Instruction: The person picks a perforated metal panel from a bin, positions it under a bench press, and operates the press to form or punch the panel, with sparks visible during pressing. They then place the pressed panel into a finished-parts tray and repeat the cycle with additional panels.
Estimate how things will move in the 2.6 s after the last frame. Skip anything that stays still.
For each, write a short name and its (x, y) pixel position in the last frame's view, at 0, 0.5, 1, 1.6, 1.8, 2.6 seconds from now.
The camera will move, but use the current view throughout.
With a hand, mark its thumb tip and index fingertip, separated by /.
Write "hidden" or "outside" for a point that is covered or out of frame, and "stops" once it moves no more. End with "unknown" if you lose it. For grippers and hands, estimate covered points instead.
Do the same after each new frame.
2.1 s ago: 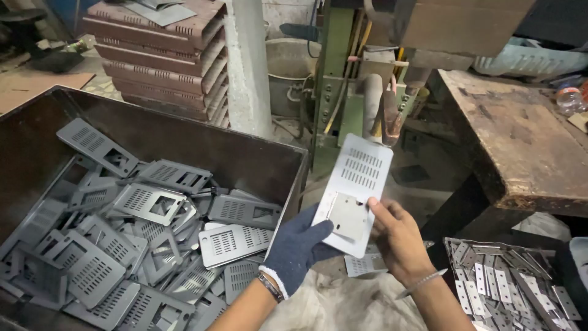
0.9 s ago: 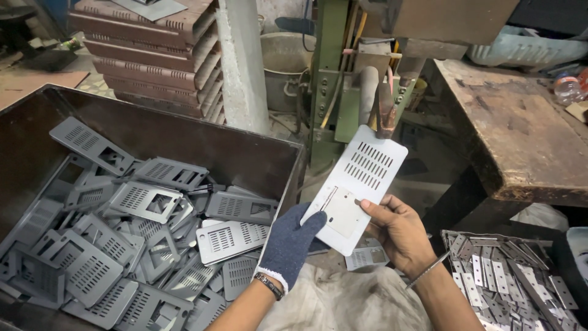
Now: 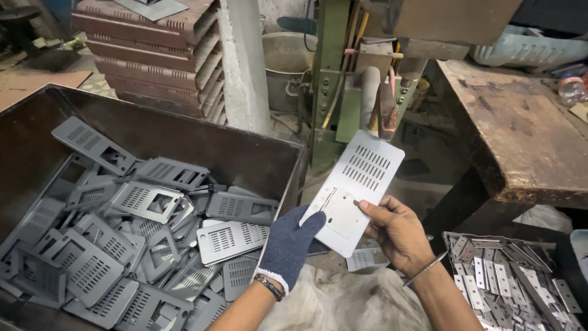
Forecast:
perforated grey metal panel: (354, 193) (383, 195) (414, 110) (406, 110) (409, 105) (408, 104)
small square metal plate: (342, 215) (367, 214) (407, 121) (401, 115) (406, 110) (409, 106)
left hand: (322, 217)/(325, 215) (344, 213)/(348, 207) (388, 120)/(389, 126) (380, 108)/(386, 114) (380, 112)/(383, 114) (377, 107)/(383, 106)
right hand: (365, 203)/(368, 203) (394, 207)/(397, 206) (435, 113)/(434, 112) (425, 105)/(432, 101) (429, 101)/(429, 99) (429, 96)/(431, 94)

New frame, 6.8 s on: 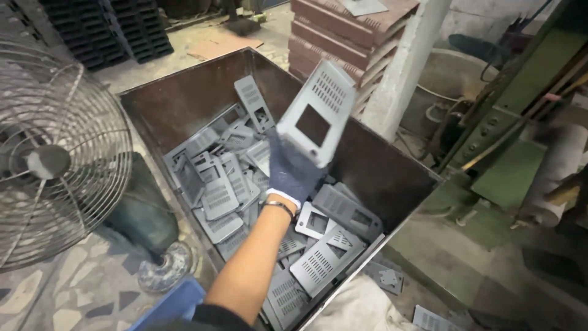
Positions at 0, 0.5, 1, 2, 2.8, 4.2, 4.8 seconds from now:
perforated grey metal panel: (318, 112) (357, 151) (441, 169) (470, 214) (462, 212) (501, 204) outside
small metal hinge: hidden hidden hidden (486, 256) (481, 248) (529, 248) outside
left hand: (279, 128)/(306, 125) (344, 151)/(348, 143) (429, 186)/(437, 165) (460, 251)/(461, 229) (449, 235)/(452, 220) (484, 233)/(489, 220) outside

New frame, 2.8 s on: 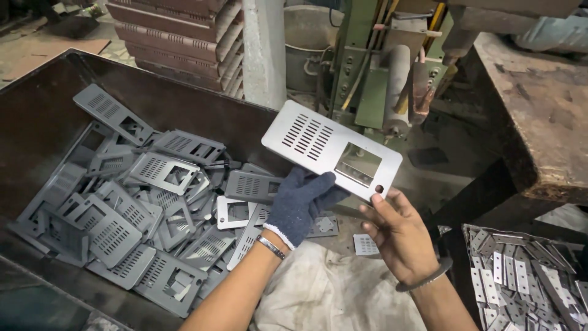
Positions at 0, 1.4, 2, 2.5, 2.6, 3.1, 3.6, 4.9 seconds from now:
perforated grey metal panel: (332, 151) (351, 133) (407, 62) (404, 67) (405, 66) (413, 69) (419, 71) (387, 68)
small metal hinge: (355, 175) (380, 161) (438, 78) (438, 86) (437, 84) (443, 83) (450, 84) (411, 80)
left hand: (327, 175)/(327, 161) (345, 164)/(348, 151) (406, 73)/(406, 68) (401, 79)/(400, 79) (397, 76)/(394, 75) (383, 71)/(380, 70) (388, 69)/(387, 69) (365, 64)/(362, 59)
right hand: (378, 197)/(377, 193) (411, 188)/(405, 178) (477, 92)/(474, 94) (472, 93)/(466, 96) (472, 94)/(468, 95) (480, 99)/(481, 104) (493, 98)/(486, 104) (474, 112)/(460, 116)

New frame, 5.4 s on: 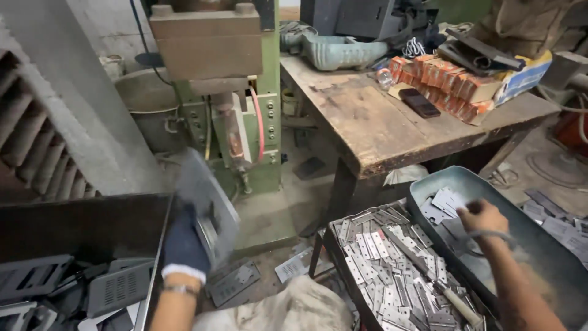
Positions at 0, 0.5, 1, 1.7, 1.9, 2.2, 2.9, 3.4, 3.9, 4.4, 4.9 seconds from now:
perforated grey metal panel: (208, 208) (234, 246) (262, 287) (213, 226) (211, 227) (214, 228) (226, 226) (225, 227) (241, 228) (264, 187) (233, 135)
small metal hinge: (208, 232) (231, 267) (257, 306) (202, 256) (199, 256) (198, 254) (205, 252) (205, 251) (221, 247) (241, 205) (214, 143)
small square metal plate: hidden (452, 220) (353, 190) (228, 248) (225, 250) (218, 257) (226, 253) (225, 253) (242, 250) (263, 211) (238, 144)
right hand: (460, 206)/(470, 206) (461, 220)/(470, 219) (370, 196)/(368, 189) (235, 253)/(241, 230) (232, 254)/(239, 232) (231, 236)/(241, 216) (245, 229)/(250, 219) (245, 230)/(248, 219) (262, 227)/(266, 218) (290, 191)/(293, 183) (254, 120)/(256, 123)

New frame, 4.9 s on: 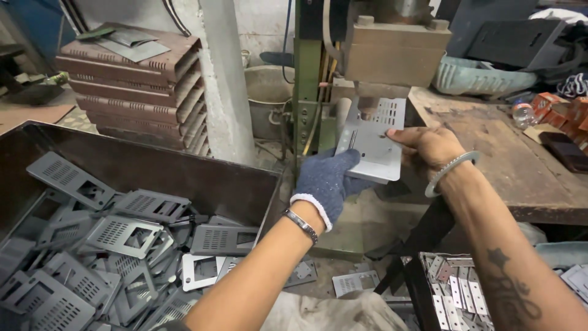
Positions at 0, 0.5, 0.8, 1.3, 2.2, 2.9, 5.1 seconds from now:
perforated grey metal panel: (372, 138) (371, 139) (374, 137) (373, 140) (373, 135) (424, 153) hidden
small square metal plate: (374, 147) (375, 145) (376, 146) (377, 144) (378, 137) (421, 170) hidden
left hand: (352, 152)/(360, 151) (352, 153)/(359, 151) (354, 159)/(356, 148) (355, 151)/(363, 147) (354, 144)/(359, 141) (343, 173)/(350, 166) (234, 282)/(228, 270)
right hand: (394, 130)/(393, 133) (394, 130)/(389, 133) (397, 125)/(395, 125) (396, 125)/(390, 124) (405, 121)/(401, 119) (456, 148)/(442, 147) unknown

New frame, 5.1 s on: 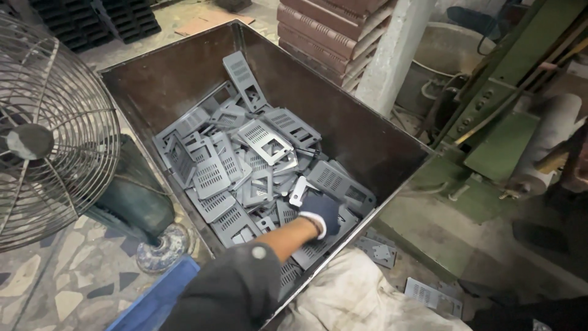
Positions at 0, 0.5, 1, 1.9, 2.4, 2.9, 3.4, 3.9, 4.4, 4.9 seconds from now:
perforated grey metal panel: hidden (362, 153) (392, 128) (494, 193) (479, 190) (484, 190) (483, 189) (540, 169) (584, 157) outside
small metal hinge: hidden hidden hidden (499, 239) (490, 228) (497, 230) (497, 226) (565, 201) outside outside
left hand: (338, 224)/(336, 211) (343, 141)/(349, 130) (374, 139)/(381, 122) (478, 234)/(478, 198) (464, 217)/(466, 193) (467, 210)/(468, 203) (459, 207)/(461, 205) (512, 180)/(516, 177) (545, 164)/(546, 159) outside

